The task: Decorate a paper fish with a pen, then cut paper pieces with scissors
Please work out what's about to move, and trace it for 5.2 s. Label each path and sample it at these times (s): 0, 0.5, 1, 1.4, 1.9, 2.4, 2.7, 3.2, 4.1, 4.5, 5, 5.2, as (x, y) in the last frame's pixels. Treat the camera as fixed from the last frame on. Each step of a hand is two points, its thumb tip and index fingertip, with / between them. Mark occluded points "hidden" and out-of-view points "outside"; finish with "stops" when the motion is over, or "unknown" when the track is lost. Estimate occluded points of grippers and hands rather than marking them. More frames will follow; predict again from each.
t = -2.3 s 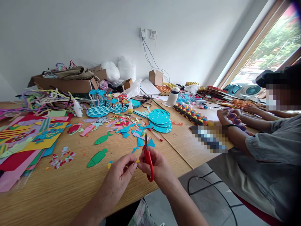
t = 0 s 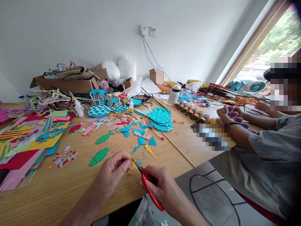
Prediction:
red-handled scissors: (146, 182) (146, 180) (144, 180) (145, 180) (146, 176) (139, 159) (144, 158) (144, 157) (141, 178) stops
left hand: (132, 160)/(133, 166) (133, 157)/(132, 161) (134, 159)/(133, 162) (134, 158)/(133, 162) (133, 159)/(132, 161) (136, 161)/(134, 165) (135, 159)/(134, 163) (135, 161)/(134, 167) (132, 158)/(133, 162) (132, 158)/(132, 162) (131, 156)/(130, 160) (131, 156)/(130, 160)
right hand: (139, 182)/(150, 187) (139, 177)/(148, 183) (138, 177)/(145, 183) (139, 178)/(147, 184) (139, 174)/(146, 178) (136, 161)/(138, 161) (135, 161)/(137, 159) (135, 159)/(137, 158) (134, 173)/(139, 180) (135, 175)/(142, 182) (135, 176)/(146, 183) (136, 176)/(146, 184)

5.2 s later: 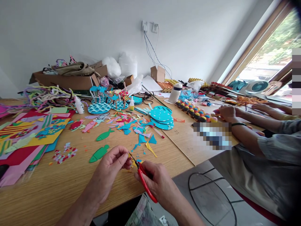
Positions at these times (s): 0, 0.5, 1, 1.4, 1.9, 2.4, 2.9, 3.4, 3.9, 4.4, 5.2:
red-handled scissors: (142, 176) (147, 162) (141, 154) (141, 158) (143, 155) (141, 155) (138, 155) (139, 154) (140, 166) (136, 180) (137, 178)
left hand: (131, 153)/(130, 157) (130, 154)/(129, 157) (132, 157)/(132, 159) (131, 157)/(134, 160) (128, 157)/(127, 159) (131, 156)/(129, 159) (128, 158)/(127, 164) (130, 156)/(128, 162) (128, 155)/(126, 161) (128, 155)/(129, 160) (129, 158)/(131, 162)
right hand: (136, 174)/(146, 181) (137, 164)/(141, 163) (132, 159)/(136, 154) (135, 161)/(137, 158) (134, 157)/(136, 155) (131, 156)/(135, 154) (132, 157)/(134, 156) (130, 157)/(134, 155) (132, 161)/(137, 166) (133, 173)/(138, 178) (133, 174)/(140, 179)

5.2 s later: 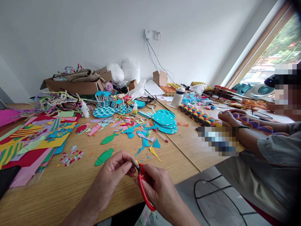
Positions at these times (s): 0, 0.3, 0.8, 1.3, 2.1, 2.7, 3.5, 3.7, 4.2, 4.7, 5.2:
red-handled scissors: (142, 183) (143, 183) (143, 185) (145, 187) (146, 187) (148, 176) (155, 165) (157, 164) (162, 156) (153, 151) (156, 160)
small yellow paper piece: (132, 161) (132, 163) (130, 167) (131, 166) (130, 168) (122, 163) (115, 166) stops
left hand: (135, 162)/(137, 166) (133, 163)/(135, 167) (133, 170)/(132, 172) (135, 167)/(133, 171) (135, 171)/(132, 173) (124, 162)/(120, 167) (113, 161)/(114, 168) (111, 160)/(113, 165) (123, 154)/(126, 160) (141, 171)/(143, 173) (150, 155)/(148, 152)
right hand: (138, 178)/(145, 184) (138, 181)/(146, 186) (142, 183)/(148, 187) (143, 184)/(147, 188) (142, 185)/(149, 191) (147, 172)/(151, 178) (153, 161)/(155, 166) (157, 160)/(157, 162) (164, 156)/(162, 155) (156, 150)/(154, 150) (153, 155)/(153, 157)

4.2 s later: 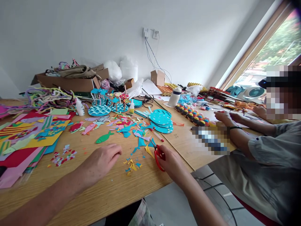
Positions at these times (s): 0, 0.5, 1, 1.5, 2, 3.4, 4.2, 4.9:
red-handled scissors: (157, 155) (148, 151) (151, 159) (152, 163) (149, 165) (162, 190) (164, 186) (171, 171)
tapered yellow paper scrap: (148, 149) (146, 150) (144, 150) (139, 155) (137, 154) (150, 155) (154, 157) (125, 146)
left hand: (118, 153)/(120, 159) (135, 170)/(138, 172) (145, 154)/(143, 151) (141, 155)/(139, 159) (138, 153)/(136, 156) (151, 157)/(149, 158) (158, 159)/(157, 159) (131, 149)/(126, 149)
right hand: (159, 155)/(157, 154) (151, 150)/(149, 149) (149, 155)/(148, 157) (143, 159)/(145, 160) (138, 163)/(143, 165) (154, 176)/(162, 189) (155, 173)/(162, 189) (162, 168)/(166, 174)

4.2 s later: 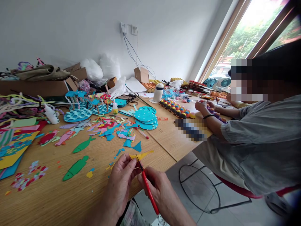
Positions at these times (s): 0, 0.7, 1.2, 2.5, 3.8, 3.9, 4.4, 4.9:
red-handled scissors: (147, 185) (152, 169) (120, 163) hidden (118, 187) (118, 187) (121, 185) (123, 185)
tapered yellow paper scrap: (135, 157) (99, 152) (72, 166) (103, 166) (103, 159) (104, 160) (107, 162) (108, 162)
left hand: (138, 158)/(138, 159) (106, 154)/(102, 155) (79, 168)/(78, 171) (112, 168)/(107, 176) (107, 162)/(106, 164) (109, 163)/(108, 165) (110, 165)/(111, 169) (109, 164)/(109, 170)
right hand: (138, 173)/(145, 188) (144, 167)/(148, 173) (114, 168)/(115, 168) unknown

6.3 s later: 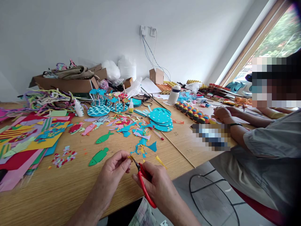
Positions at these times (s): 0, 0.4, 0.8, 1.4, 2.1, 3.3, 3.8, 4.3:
red-handled scissors: (142, 180) (143, 180) (143, 180) (143, 181) (144, 181) (147, 175) (135, 162) (141, 160)
left hand: (133, 160)/(132, 165) (131, 157)/(131, 160) (130, 156)/(129, 159) (132, 160)/(132, 163) (131, 159)/(130, 163) (129, 160)/(128, 164) (133, 163)/(132, 167) (132, 159)/(131, 163)
right hand: (134, 175)/(146, 182) (135, 175)/(147, 182) (134, 176)/(147, 183) (133, 176)/(146, 184) (136, 179)/(147, 184) (138, 173)/(150, 178) (135, 163)/(137, 164) (132, 160)/(137, 159)

